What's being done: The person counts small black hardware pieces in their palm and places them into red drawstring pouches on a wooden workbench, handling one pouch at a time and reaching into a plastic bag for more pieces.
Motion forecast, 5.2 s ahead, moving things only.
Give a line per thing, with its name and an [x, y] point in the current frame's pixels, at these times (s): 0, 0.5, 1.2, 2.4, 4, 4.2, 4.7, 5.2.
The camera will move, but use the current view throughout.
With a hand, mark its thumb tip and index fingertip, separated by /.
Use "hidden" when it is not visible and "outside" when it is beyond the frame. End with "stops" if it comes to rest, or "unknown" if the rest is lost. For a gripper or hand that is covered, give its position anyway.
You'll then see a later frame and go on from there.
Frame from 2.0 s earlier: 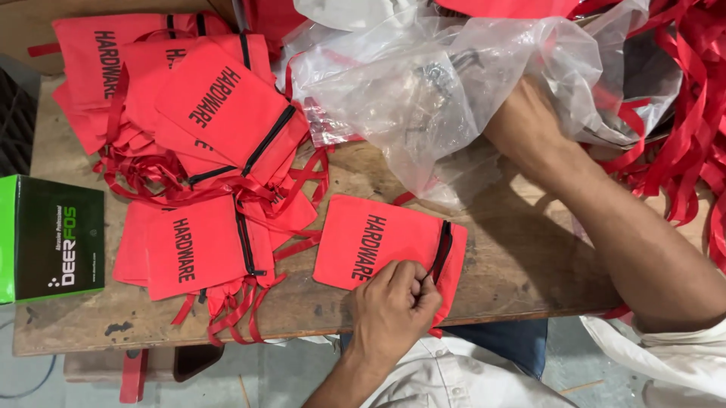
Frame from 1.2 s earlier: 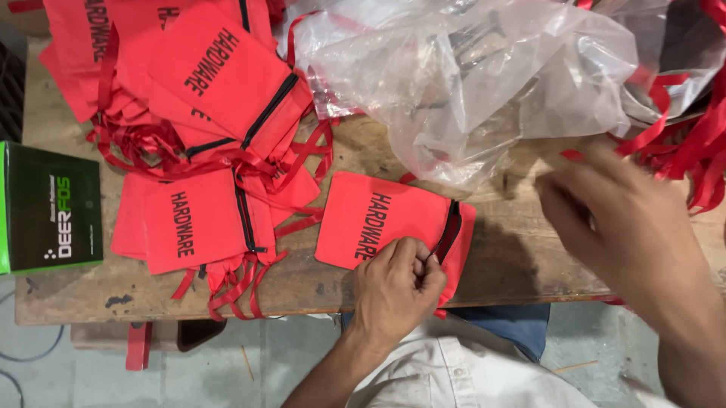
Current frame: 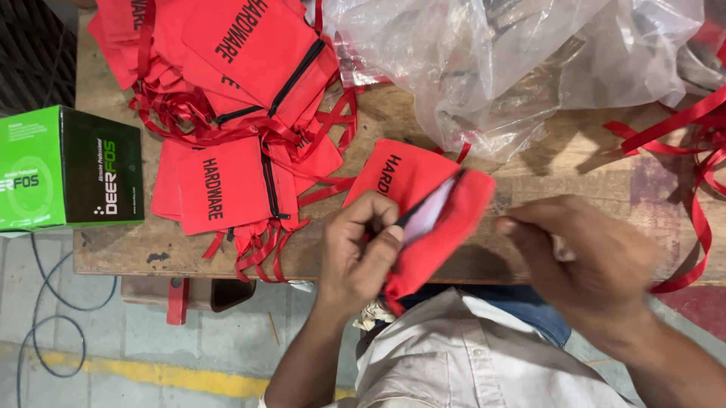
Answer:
red HARDWARE zip pouch: [417, 210] [453, 203] [408, 206] stops
bunch of small black screws: hidden hidden hidden outside [527, 198] [517, 209] [492, 198] [500, 207]
left hand: [396, 233]/[390, 238] [497, 234]/[488, 229] [507, 232]/[494, 230] [595, 125]/[647, 129] [517, 165]/[562, 127] [513, 172]/[533, 147] [446, 165]/[462, 149] [450, 176]/[468, 152]
right hand: [503, 224]/[516, 218] outside [663, 59]/[667, 31] outside [704, 206]/[697, 176] [618, 196]/[595, 163] [593, 166]/[515, 163] [569, 172]/[495, 171]

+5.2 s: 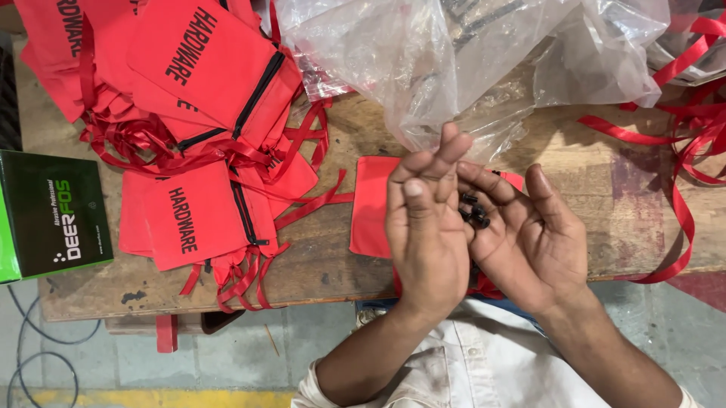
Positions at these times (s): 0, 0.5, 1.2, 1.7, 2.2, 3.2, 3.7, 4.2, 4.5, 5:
bunch of small black screws: [473, 211] [476, 208] [471, 208] [425, 219] [435, 236] [439, 202] [477, 218] [475, 219] [472, 224] [481, 224]
left hand: [416, 186]/[434, 158] [351, 202]/[370, 165] [386, 219]/[406, 163] [421, 213]/[437, 162] [426, 198]/[449, 156] [450, 222]/[460, 144] [427, 274]/[431, 178] [425, 275]/[424, 181] [452, 261]/[438, 172] [502, 209]/[511, 137]
right hand: [542, 166]/[467, 170] [543, 184]/[463, 158] [537, 186]/[473, 168] [528, 198]/[503, 198] [530, 198]/[497, 196] [526, 200]/[510, 197] [555, 172]/[468, 173] [556, 173]/[462, 174] [544, 177]/[458, 177] [544, 176]/[484, 168]

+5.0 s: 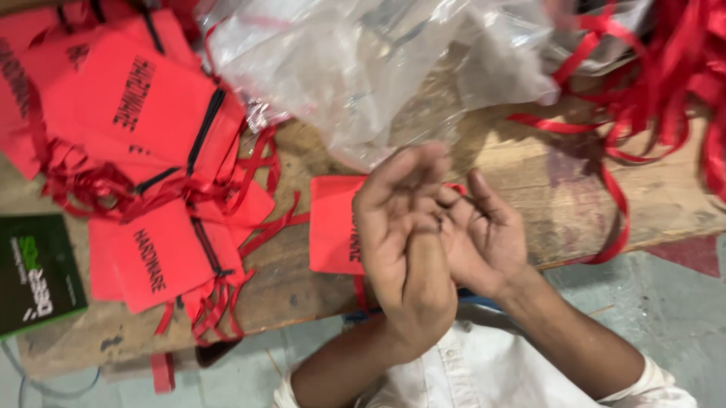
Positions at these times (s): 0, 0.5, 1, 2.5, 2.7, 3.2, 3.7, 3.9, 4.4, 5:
red HARDWARE zip pouch: [343, 224] [343, 224] [343, 224] [377, 220] [378, 221] [377, 220] [382, 225] [379, 216] [361, 209] [361, 209]
bunch of small black screws: [429, 229] [438, 228] [423, 220] [459, 216] [461, 217] [470, 244] [431, 253] [403, 256] hidden hidden
left hand: [428, 214]/[415, 150] outside [336, 205]/[366, 192] [428, 246]/[417, 232] [420, 242]/[413, 238] [411, 241]/[398, 236] [409, 265]/[407, 259] [371, 265]/[370, 257] [363, 258]/[359, 250] [369, 250]/[375, 224]
right hand: [479, 175]/[421, 176] [480, 177]/[434, 182] [466, 204]/[408, 182] [544, 172]/[445, 165] [544, 173]/[447, 167] [520, 196]/[452, 204] [468, 185]/[409, 215] [456, 164]/[355, 203] [427, 156]/[332, 186] [421, 274]/[405, 256]

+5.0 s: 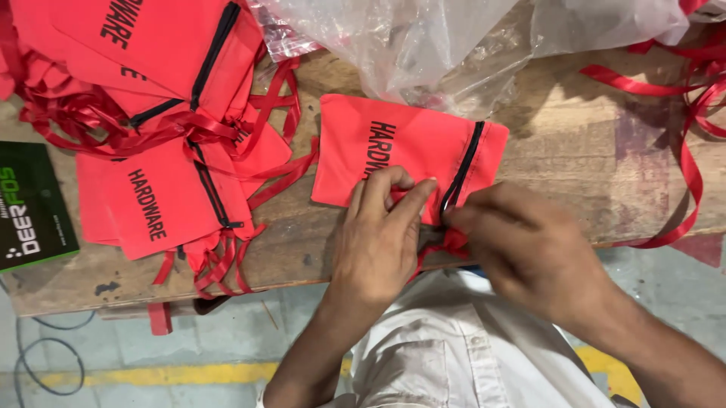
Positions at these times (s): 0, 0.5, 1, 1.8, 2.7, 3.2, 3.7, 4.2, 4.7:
red HARDWARE zip pouch: [406, 159] [416, 159] [413, 170] [531, 272] hidden hidden hidden hidden hidden
red HARDWARE zip pouch: [157, 29] [157, 29] [157, 29] [157, 29] [157, 29] outside [332, 192] [373, 178] [366, 174]
left hand: [418, 207]/[430, 178] [422, 218]/[434, 187] [454, 255]/[459, 246] [457, 279]/[456, 269] [450, 158]/[447, 143] [267, 68]/[245, 46] [430, 198]/[406, 188] [438, 188]/[422, 171] [424, 174]/[412, 177]
right hand: [472, 241]/[457, 219] [464, 248]/[458, 229] [481, 232]/[482, 208] [600, 239]/[605, 198] outside unknown

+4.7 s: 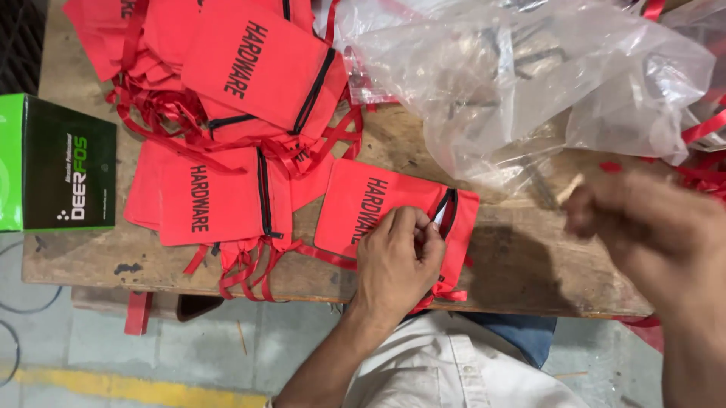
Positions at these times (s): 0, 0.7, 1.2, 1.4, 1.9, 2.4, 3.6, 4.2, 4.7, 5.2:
red HARDWARE zip pouch: [392, 219] [405, 221] [415, 217] [416, 215] [407, 223] stops
bunch of small black screws: hidden hidden hidden hidden hidden hidden hidden outside outside [521, 229]
black hex key: [547, 193] [440, 224] hidden hidden hidden hidden hidden hidden hidden hidden
left hand: [433, 229]/[423, 230] [427, 229]/[422, 232] [449, 228]/[439, 227] [455, 225]/[443, 225] [457, 224]/[447, 222] [463, 224]/[453, 225] [461, 226]/[452, 227] [460, 226]/[451, 227] [454, 225]/[453, 216] [462, 210]/[503, 195]
right hand: [586, 212]/[572, 193] [445, 236]/[462, 209] [644, 193]/[634, 176] outside [683, 112]/[685, 104] [664, 69]/[662, 55] [702, 103]/[674, 75] outside outside [558, 170]/[542, 205]

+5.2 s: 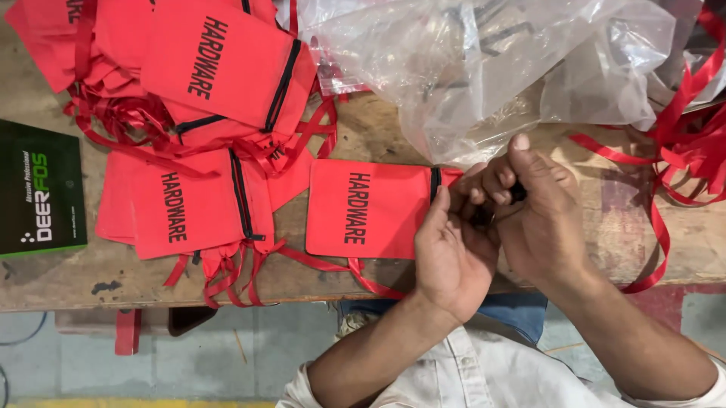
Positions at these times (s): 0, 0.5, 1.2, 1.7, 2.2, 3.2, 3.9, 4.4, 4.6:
bunch of small black screws: [497, 204] [573, 168] [518, 196] [517, 200] [517, 199] [491, 218] [462, 218] [473, 224] [475, 220]
left hand: [437, 189]/[478, 169] [428, 191]/[471, 156] [417, 193]/[460, 160] [416, 191]/[461, 158] [416, 193]/[460, 160] [422, 191]/[467, 162] [437, 196]/[474, 174] [455, 204]/[482, 178] [469, 203]/[483, 175]
right hand: [530, 140]/[516, 177] [621, 121]/[591, 157] [544, 199]/[513, 157] [547, 198]/[507, 163] [537, 202]/[511, 164] [548, 231]/[495, 207] [587, 202]/[546, 198] outside outside/[720, 31]

